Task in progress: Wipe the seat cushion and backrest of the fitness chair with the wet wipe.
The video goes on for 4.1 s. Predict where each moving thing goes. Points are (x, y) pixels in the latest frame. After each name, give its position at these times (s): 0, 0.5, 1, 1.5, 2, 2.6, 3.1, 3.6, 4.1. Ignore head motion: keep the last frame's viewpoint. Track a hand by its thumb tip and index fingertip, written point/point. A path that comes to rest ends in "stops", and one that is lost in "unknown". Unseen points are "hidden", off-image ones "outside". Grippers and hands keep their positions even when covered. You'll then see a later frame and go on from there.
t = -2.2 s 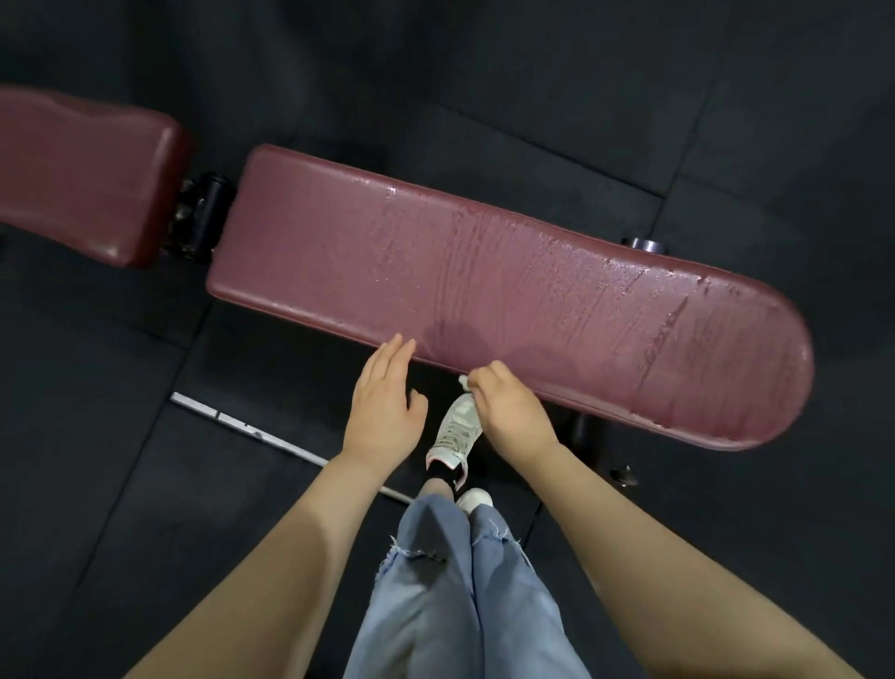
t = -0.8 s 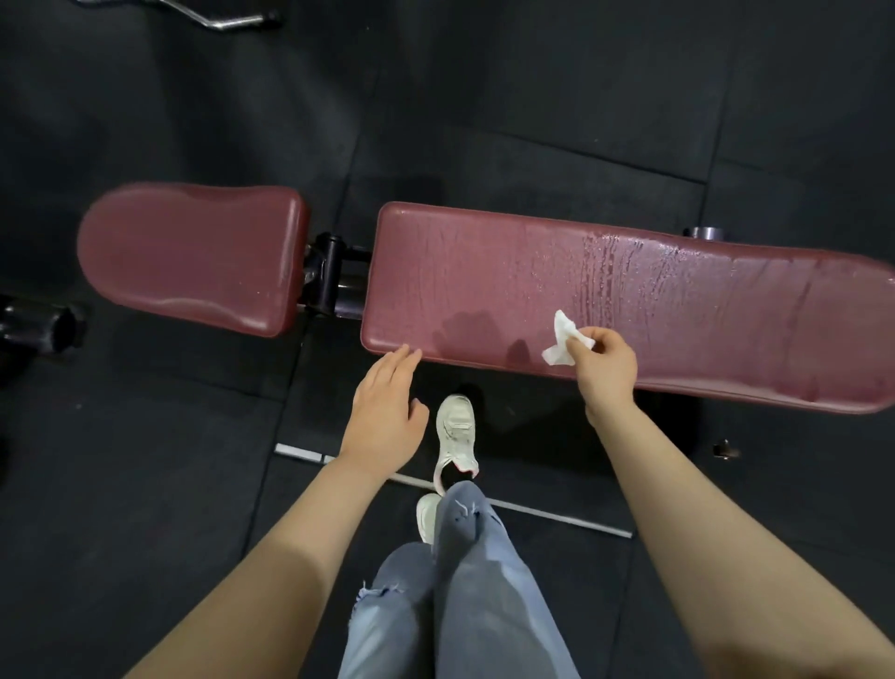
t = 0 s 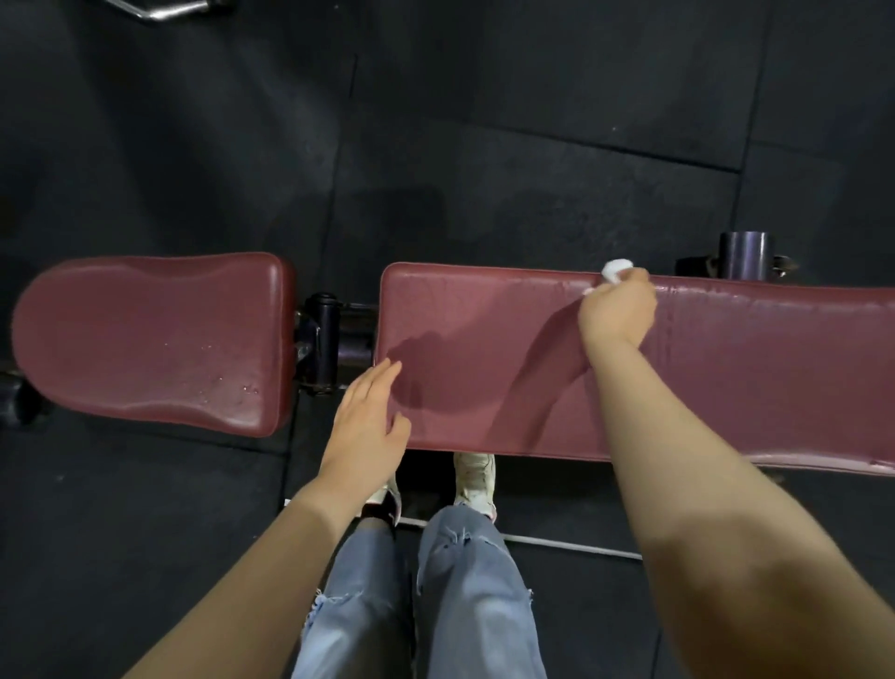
white wet wipe: (615, 270) (463, 280) (388, 312) (550, 339) (669, 389) (650, 413) (498, 402) (380, 410) (543, 423)
left hand: (397, 413)/(396, 357) (369, 413)/(367, 362) (370, 425)/(366, 378) (372, 437)/(374, 389) (370, 459)/(374, 410) (368, 473)/(370, 424) (364, 481)/(371, 427) (355, 472)/(355, 426) (360, 478)/(372, 430)
right hand: (615, 289)/(619, 280) (485, 302)/(467, 280) (404, 342)/(395, 311) (544, 369)/(541, 355) (663, 414)/(665, 400) (646, 439)/(647, 425) (511, 425)/(498, 398) (399, 443)/(388, 412) (542, 451)/(537, 433)

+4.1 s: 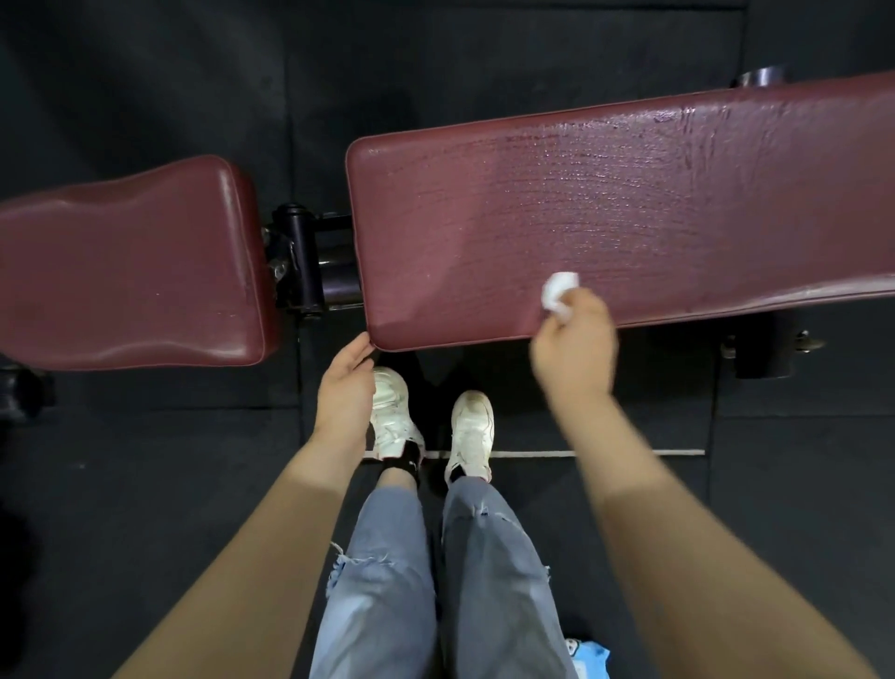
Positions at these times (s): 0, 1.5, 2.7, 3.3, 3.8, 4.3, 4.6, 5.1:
white wet wipe: (559, 293) (348, 340) (389, 244) (399, 171) (424, 208) (475, 241) (487, 196) (515, 111)
left hand: (366, 388)/(370, 339) (344, 359)/(358, 345) (361, 324)/(364, 300) (368, 321)/(364, 287) (375, 323)/(365, 272) (382, 321)/(386, 259) (386, 324)/(391, 264) (440, 323)/(452, 259)
right hand: (563, 324)/(554, 307) (383, 344)/(362, 337) (428, 252)/(414, 241) (434, 174)/(421, 168) (453, 205)/(446, 197) (503, 247)/(497, 244) (517, 227)/(504, 208) (544, 137)/(536, 122)

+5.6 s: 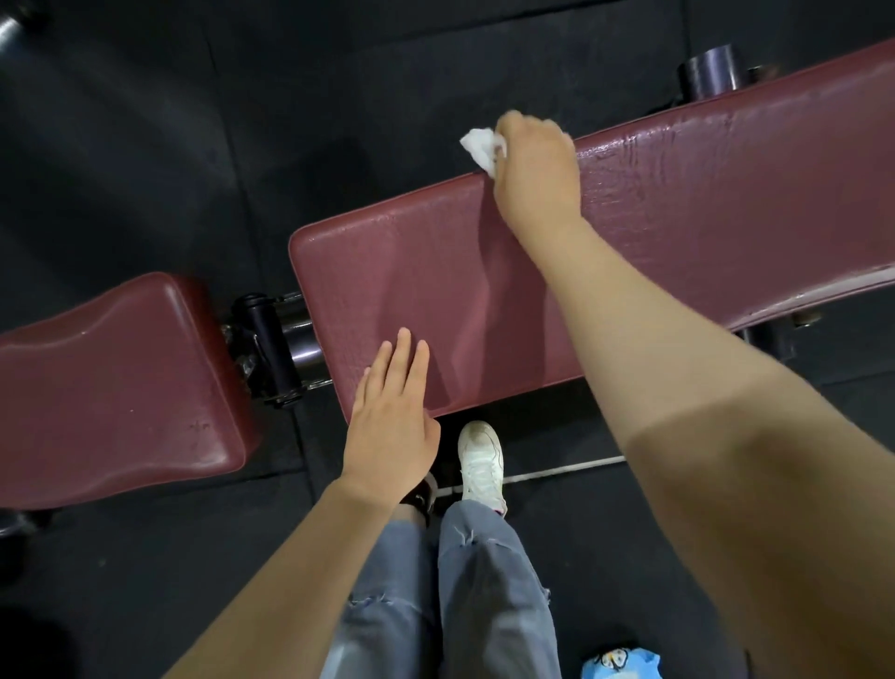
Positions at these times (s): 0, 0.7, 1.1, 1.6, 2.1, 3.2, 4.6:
white wet wipe: (482, 148) (571, 223) (591, 129) (653, 342) (630, 196) (142, 659) outside
left hand: (421, 412)/(418, 342) (443, 428)/(416, 350) (448, 418)/(414, 336) (449, 422)/(417, 338) (441, 412)/(420, 337) (106, 661)/(138, 643) outside
right hand: (513, 155)/(506, 147) (592, 242)/(588, 242) (614, 135)/(613, 130) (660, 354)/(657, 347) (652, 217)/(654, 205) (158, 659)/(166, 648) outside

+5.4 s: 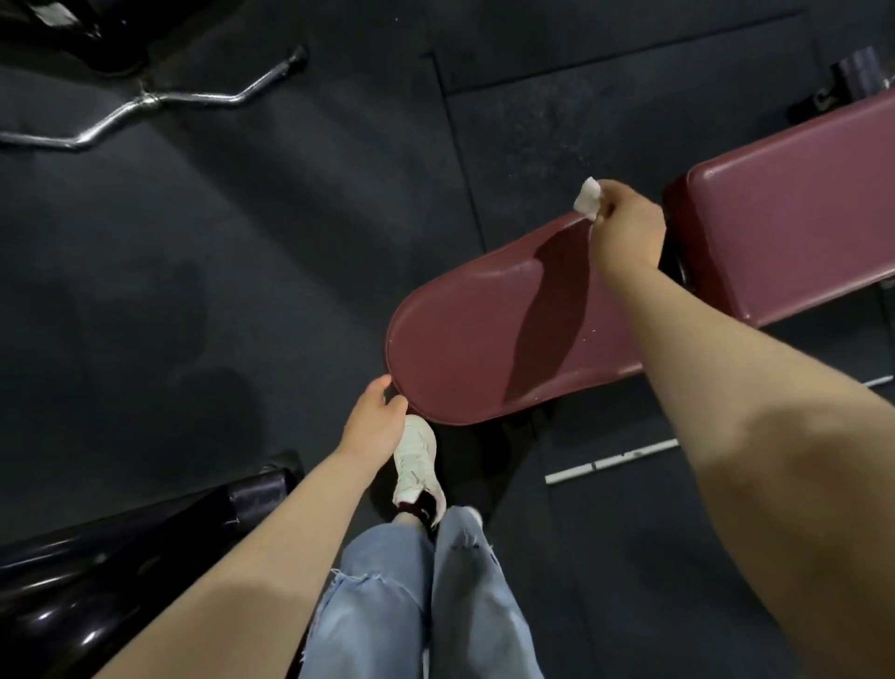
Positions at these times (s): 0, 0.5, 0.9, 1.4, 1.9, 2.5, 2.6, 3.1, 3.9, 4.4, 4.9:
white wet wipe: (589, 199) (412, 339) (482, 259) (408, 328) (589, 243) (617, 264) (581, 276) (625, 295) (418, 401) (475, 376) (604, 353)
left hand: (399, 392)/(402, 371) (375, 399)/(378, 378) (381, 397)/(387, 368) (379, 388)/(383, 365) (392, 377)/(390, 350) (384, 377)/(391, 350) (383, 376)/(390, 351) (380, 376)/(392, 354) (379, 383)/(379, 361) (382, 398)/(382, 374) (390, 408)/(389, 380)
right hand: (616, 209)/(602, 179) (433, 360)/(410, 354) (477, 301)/(463, 288) (420, 341)/(423, 333) (600, 252)/(604, 251) (630, 279)/(630, 272) (583, 293)/(581, 283) (630, 310)/(625, 302) (443, 429)/(420, 417) (486, 406)/(472, 386) (601, 375)/(603, 364)

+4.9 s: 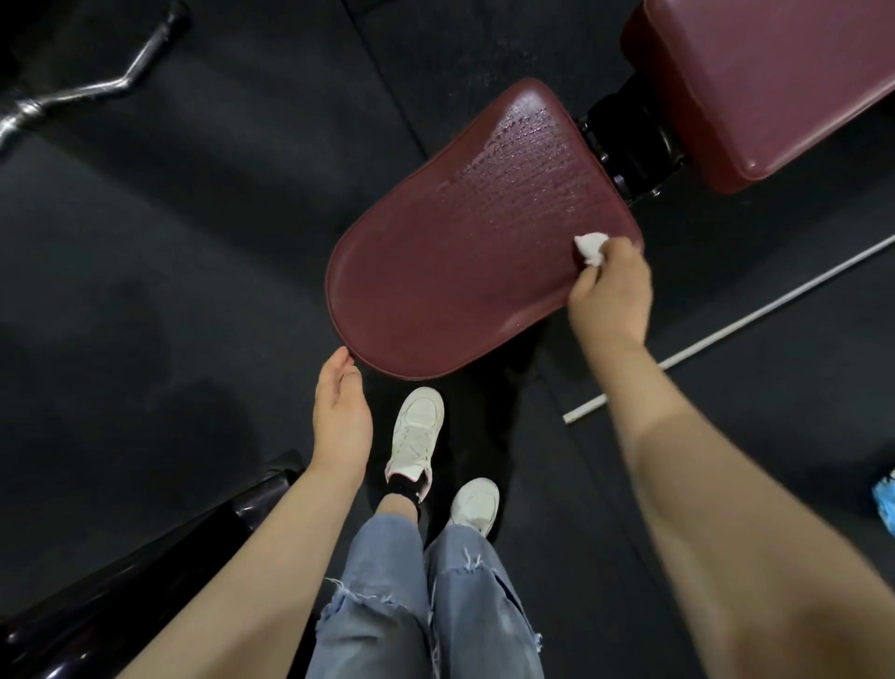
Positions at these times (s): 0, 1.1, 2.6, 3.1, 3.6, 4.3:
white wet wipe: (592, 248) (497, 324) (349, 262) (352, 221) (376, 207) (434, 214)
left hand: (350, 375)/(345, 345) (355, 381)/(348, 346) (314, 354)/(310, 316) (325, 335)/(313, 295) (339, 314)/(325, 271) (357, 320)/(335, 264)
right hand: (593, 275)/(594, 263) (499, 348)/(492, 330) (378, 282)/(372, 266) (374, 236)/(369, 219) (395, 224)/(394, 210) (452, 240)/(452, 227)

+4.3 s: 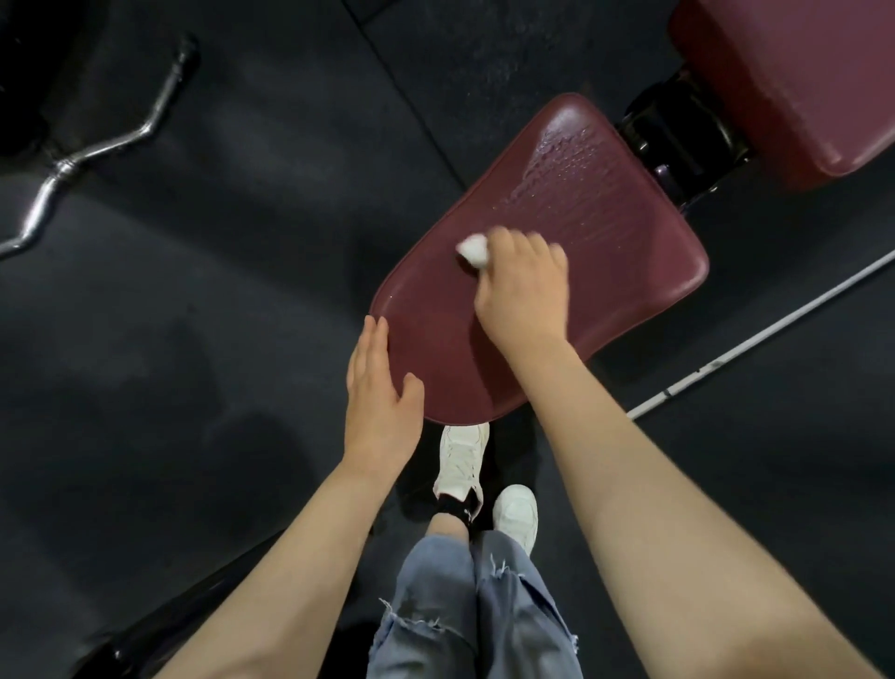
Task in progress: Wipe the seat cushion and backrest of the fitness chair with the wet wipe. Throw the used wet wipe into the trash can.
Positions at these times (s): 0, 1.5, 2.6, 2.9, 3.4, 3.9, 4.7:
white wet wipe: (474, 251) (502, 142) (567, 112) (560, 95) (694, 268) outside hidden
left hand: (405, 372)/(377, 315) (487, 298)/(481, 234) (494, 311)/(492, 235) (493, 302)/(489, 231) (512, 297)/(506, 226) (787, 435)/(841, 302) unknown
right hand: (497, 276)/(495, 262) (520, 167)/(521, 151) (583, 129)/(587, 118) (580, 103)/(583, 96) (695, 287)/(697, 290) outside unknown

